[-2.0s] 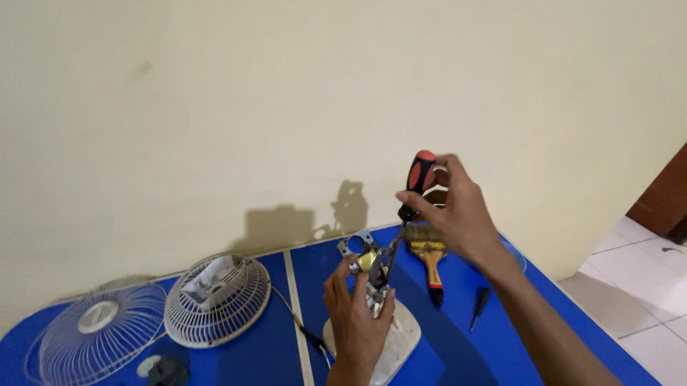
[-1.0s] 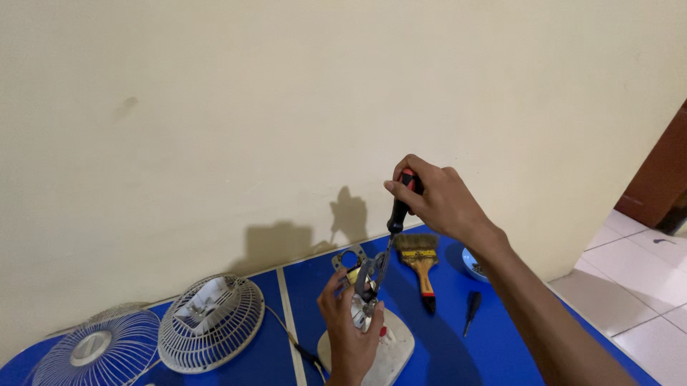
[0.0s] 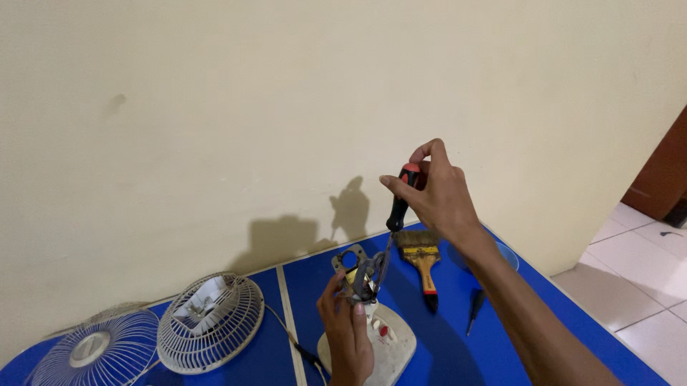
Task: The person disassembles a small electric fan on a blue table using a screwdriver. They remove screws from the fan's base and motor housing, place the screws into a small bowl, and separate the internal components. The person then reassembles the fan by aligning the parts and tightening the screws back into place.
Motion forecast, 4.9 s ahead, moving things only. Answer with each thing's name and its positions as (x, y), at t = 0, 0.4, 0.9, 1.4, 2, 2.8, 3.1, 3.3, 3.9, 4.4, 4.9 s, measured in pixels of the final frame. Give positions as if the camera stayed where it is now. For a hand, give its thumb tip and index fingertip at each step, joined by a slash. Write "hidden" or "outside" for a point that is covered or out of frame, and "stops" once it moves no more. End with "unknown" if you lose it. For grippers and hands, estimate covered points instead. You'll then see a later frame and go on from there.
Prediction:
left hand: (356, 305)/(358, 285) (355, 304)/(355, 283) (357, 301)/(330, 274) (384, 236)/(386, 236) (398, 245)/(395, 247) (393, 244)/(390, 245) (395, 247)/(385, 247) (397, 247)/(384, 244) (392, 245)/(393, 250) (398, 249)/(386, 247) (398, 247)/(383, 250)
right hand: (384, 178)/(414, 164) (387, 179)/(411, 173) (396, 168)/(393, 171) (385, 178)/(416, 170) (386, 181)/(410, 173) (387, 181)/(416, 177) (398, 178)/(401, 168) (397, 173)/(394, 163) (397, 176)/(399, 171) (391, 182)/(416, 182) (388, 183)/(410, 180)

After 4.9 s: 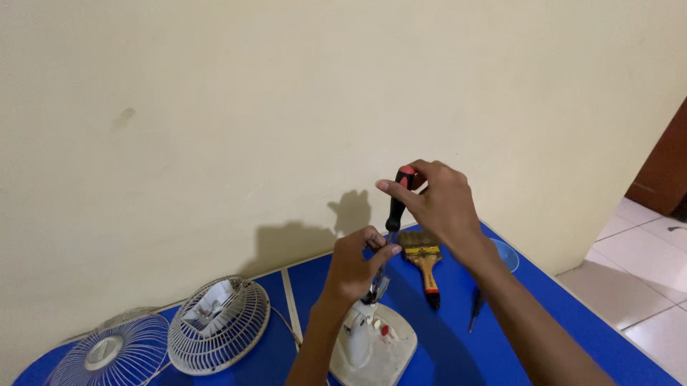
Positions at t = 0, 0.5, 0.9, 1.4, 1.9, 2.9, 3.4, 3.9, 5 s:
right hand: (384, 186)/(407, 182) (393, 183)/(400, 173) (390, 186)/(418, 180) (396, 178)/(390, 167) (389, 178)/(406, 175) (393, 183)/(395, 191) (388, 182)/(404, 187) (381, 184)/(408, 177) (389, 175)/(386, 168)

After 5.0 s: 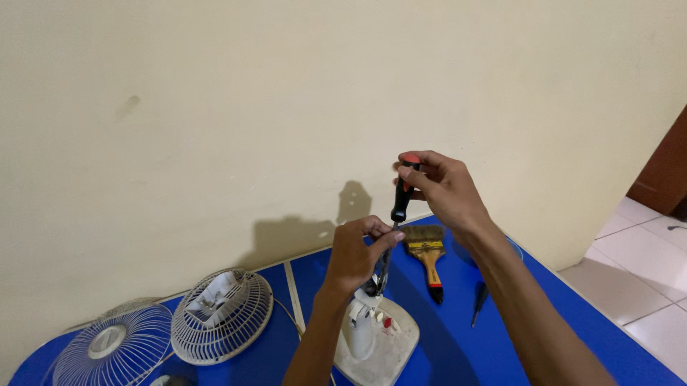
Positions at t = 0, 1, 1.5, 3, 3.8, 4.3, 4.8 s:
right hand: (400, 165)/(395, 157) (398, 171)/(398, 165) (394, 175)/(407, 160) (400, 170)/(403, 157) (402, 174)/(410, 152) (391, 182)/(411, 173) (401, 181)/(403, 163)

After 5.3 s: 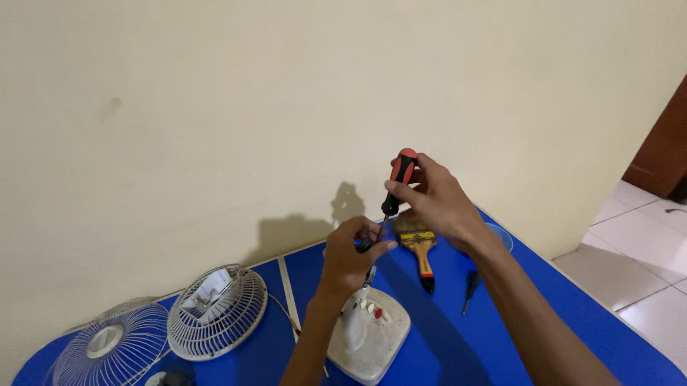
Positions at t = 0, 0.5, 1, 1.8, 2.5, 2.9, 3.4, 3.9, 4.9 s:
red and black screwdriver: (390, 208) (398, 209) (411, 206) (500, 371) outside outside outside stops
small flat metal link: hidden hidden hidden (435, 351) (435, 351) (433, 350) (435, 344) (438, 335) (418, 329)
small screw: hidden hidden hidden (584, 355) (584, 355) (584, 355) hidden hidden (494, 245)
left hand: (394, 245)/(378, 234) (368, 272)/(355, 241) (362, 278)/(342, 248) (436, 373)/(410, 334) outside/(463, 385) (450, 362)/(435, 329) (438, 352)/(436, 329) (440, 337)/(444, 324) (421, 331)/(423, 317)
right hand: (392, 186)/(396, 173) (404, 182)/(405, 173) (426, 177)/(423, 167) (526, 353)/(540, 342) outside outside (567, 366)/(589, 359) (560, 344)/(563, 341) (491, 247)/(490, 251)

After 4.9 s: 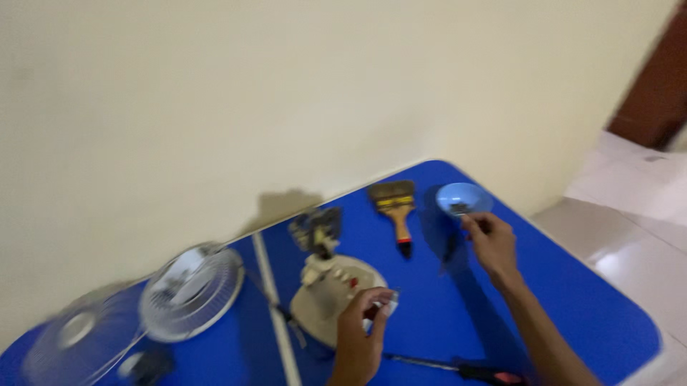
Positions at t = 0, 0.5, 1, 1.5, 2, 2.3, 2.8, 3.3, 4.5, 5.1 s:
red and black screwdriver: (465, 370) (465, 370) (465, 370) (465, 370) (465, 370) (465, 370) (449, 375) (442, 331) outside outside
white fan base with motor frame: (328, 282) (328, 282) (328, 282) (328, 282) (328, 282) (328, 282) (331, 283) (330, 283) (334, 298) (341, 293)
small flat metal link: (386, 306) outside outside outside outside outside outside hidden hidden hidden
left hand: (386, 309)/(389, 294) outside outside outside outside (245, 376)/(236, 361) (336, 284)/(299, 256) (338, 269)/(302, 248) (326, 298)/(282, 269) (334, 282)/(324, 257)
right hand: (464, 218)/(464, 222) (340, 333)/(338, 331) outside outside (274, 379)/(277, 373) (379, 354)/(381, 346) (450, 381)/(463, 352) (462, 344)/(464, 325) (340, 286)/(351, 225) (325, 283)/(354, 247)

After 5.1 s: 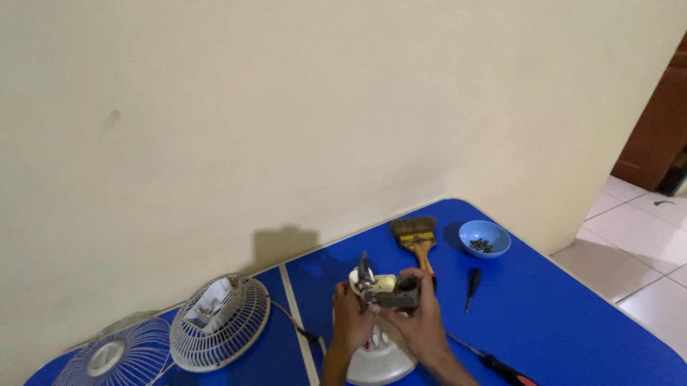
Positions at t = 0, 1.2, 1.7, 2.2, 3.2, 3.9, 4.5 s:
red and black screwdriver: (486, 359) (477, 354) (472, 328) (443, 318) (440, 323) (437, 332) (439, 325)
left hand: (373, 308)/(363, 283) (394, 326)/(334, 265) (388, 326)/(350, 271) (386, 326)/(349, 268) (384, 328)/(350, 273) (386, 328)/(349, 271) (378, 325)/(349, 271)
right hand: (373, 306)/(399, 272) (495, 374)/(501, 356) (499, 337)/(496, 338) (467, 323)/(463, 322) (454, 305)/(457, 331) (448, 319)/(458, 326) (451, 327)/(453, 302)

